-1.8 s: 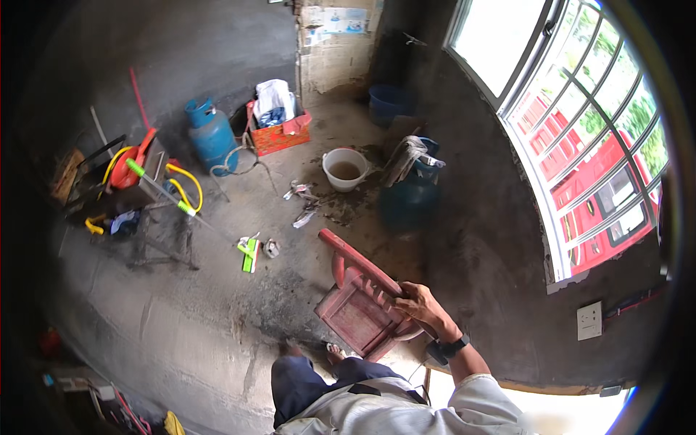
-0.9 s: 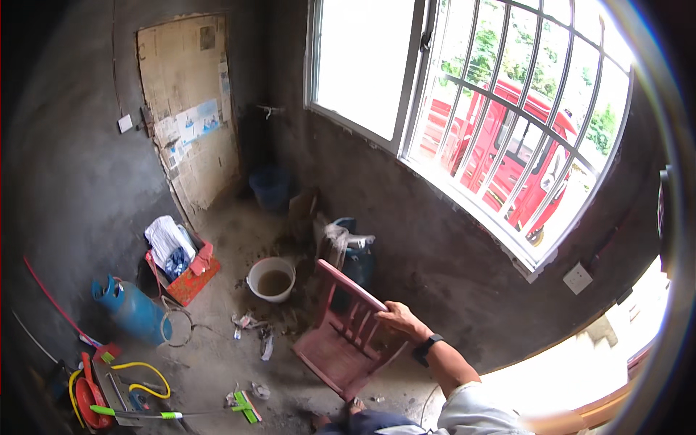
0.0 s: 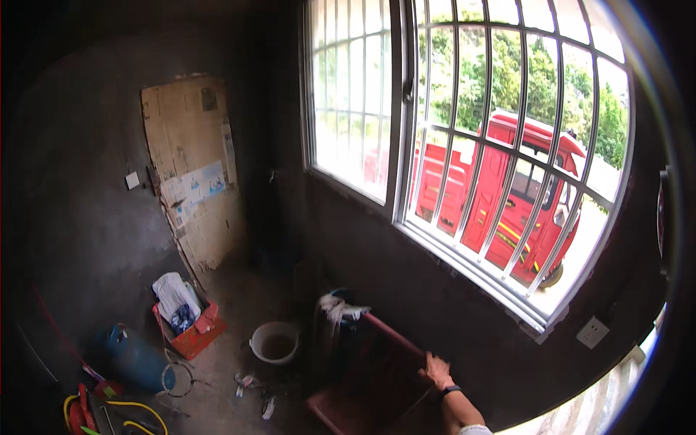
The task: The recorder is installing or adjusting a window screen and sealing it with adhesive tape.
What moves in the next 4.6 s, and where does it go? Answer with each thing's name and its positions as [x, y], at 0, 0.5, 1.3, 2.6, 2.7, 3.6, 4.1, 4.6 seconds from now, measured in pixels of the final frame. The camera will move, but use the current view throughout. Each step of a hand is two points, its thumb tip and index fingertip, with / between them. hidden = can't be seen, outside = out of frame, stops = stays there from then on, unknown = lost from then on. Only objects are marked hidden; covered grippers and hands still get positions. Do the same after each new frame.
red wooden chair: [372, 380] [379, 384] [383, 389] [383, 389] [383, 389] hidden hidden hidden
left hand: outside outside outside [309, 365]/[314, 362] [327, 353]/[331, 348] [388, 88]/[383, 69] [394, 55]/[377, 39] [395, 56]/[379, 40]
right hand: [418, 372]/[428, 353] [430, 372]/[440, 352] [505, 300]/[508, 288] [505, 293]/[505, 289] [502, 294]/[502, 293] [477, 314]/[478, 317] [472, 322]/[475, 314] [568, 24]/[562, 10]

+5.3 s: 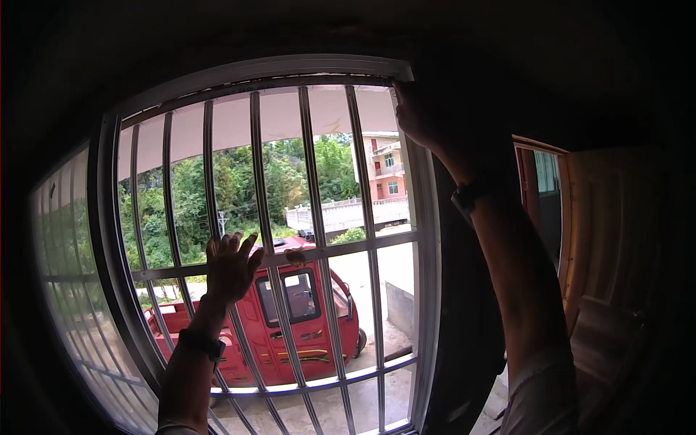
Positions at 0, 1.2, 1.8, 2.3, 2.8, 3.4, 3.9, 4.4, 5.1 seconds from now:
left hand: [261, 254]/[252, 235] [272, 261]/[261, 258] [260, 265]/[252, 256] stops
right hand: [398, 116]/[404, 105] [422, 76]/[411, 50] [409, 56]/[407, 36] unknown

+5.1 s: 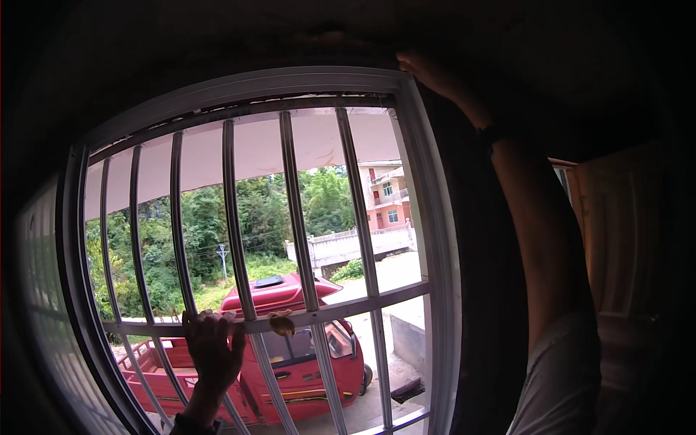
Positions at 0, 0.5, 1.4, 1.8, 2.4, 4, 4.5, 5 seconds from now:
right hand: [396, 62]/[402, 57] [398, 56]/[408, 55] [402, 61]/[415, 62] [403, 61]/[416, 62] [402, 61]/[414, 61] [409, 62]/[412, 58] [428, 81]/[431, 69] [442, 103]/[446, 89]

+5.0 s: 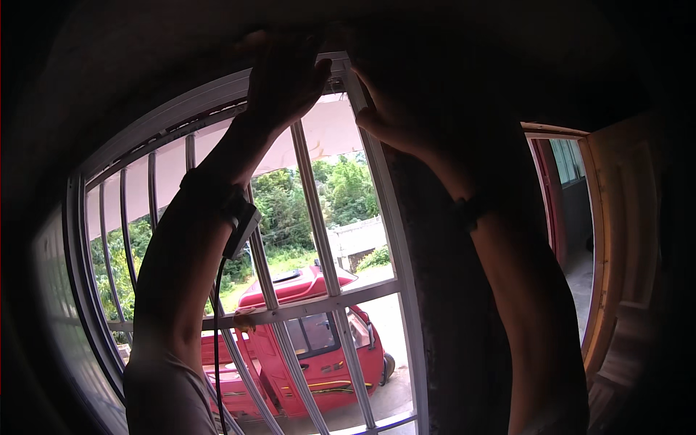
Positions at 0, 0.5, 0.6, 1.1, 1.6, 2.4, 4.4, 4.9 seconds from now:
left hand: [326, 62]/[325, 36] [339, 53]/[331, 37] [319, 51]/[312, 39] [327, 44]/[319, 40] [321, 48]/[313, 41] [328, 49]/[324, 43] [326, 49]/[314, 40] [332, 47]/[320, 42]
right hand: [374, 78]/[377, 61] [368, 100]/[371, 84] [357, 96]/[360, 80] [360, 98]/[363, 79] [357, 100]/[362, 79] [361, 99]/[366, 75] [357, 103]/[362, 84] [371, 99]/[373, 95]

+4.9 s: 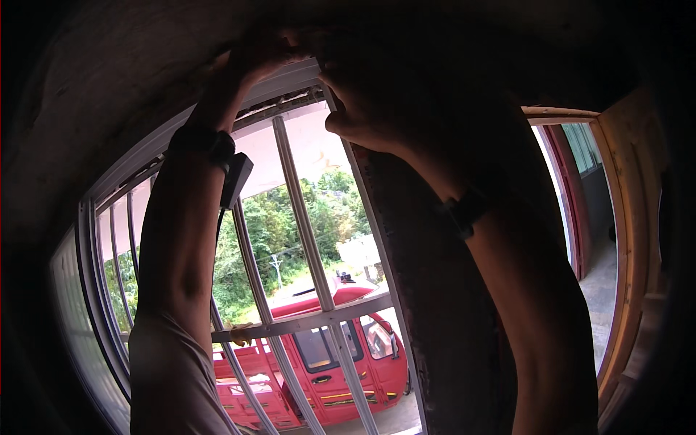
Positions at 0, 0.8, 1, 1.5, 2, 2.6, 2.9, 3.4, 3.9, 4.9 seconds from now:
left hand: [306, 54]/[294, 51] [308, 54]/[296, 47] [303, 55]/[291, 48] [301, 54]/[294, 49] [301, 58]/[298, 52] [301, 52]/[309, 45] [304, 51]/[328, 34] [309, 48]/[322, 30] [307, 47]/[313, 38] [307, 49]/[300, 44]
right hand: [343, 101]/[346, 96] [341, 107]/[346, 101] [336, 106]/[340, 97] [334, 104]/[332, 83] [329, 108]/[329, 85] [338, 100]/[341, 84] [339, 100]/[342, 84] [339, 102]/[343, 87] [341, 102]/[346, 88] [334, 110]/[343, 95]

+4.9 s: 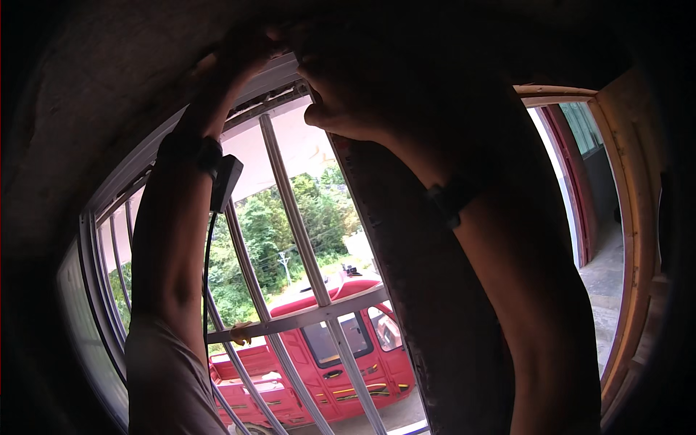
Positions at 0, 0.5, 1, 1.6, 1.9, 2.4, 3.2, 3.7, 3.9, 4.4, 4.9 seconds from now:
left hand: [286, 46]/[279, 42] [275, 43]/[281, 32] [277, 42]/[272, 42] [284, 39]/[287, 27] [275, 41]/[272, 33] [279, 45]/[270, 42] [278, 41]/[270, 39] [280, 44]/[274, 36] [270, 47]/[266, 38] [276, 38]/[266, 38] [275, 39]/[269, 30]
right hand: [311, 104]/[321, 89] [307, 102]/[316, 88] [310, 101]/[317, 85] [311, 104]/[309, 81] [299, 109]/[296, 86] [309, 100]/[312, 81] [313, 103]/[323, 88] [316, 99]/[326, 86] [310, 103]/[319, 89] [324, 100]/[335, 84] [307, 100]/[315, 83]

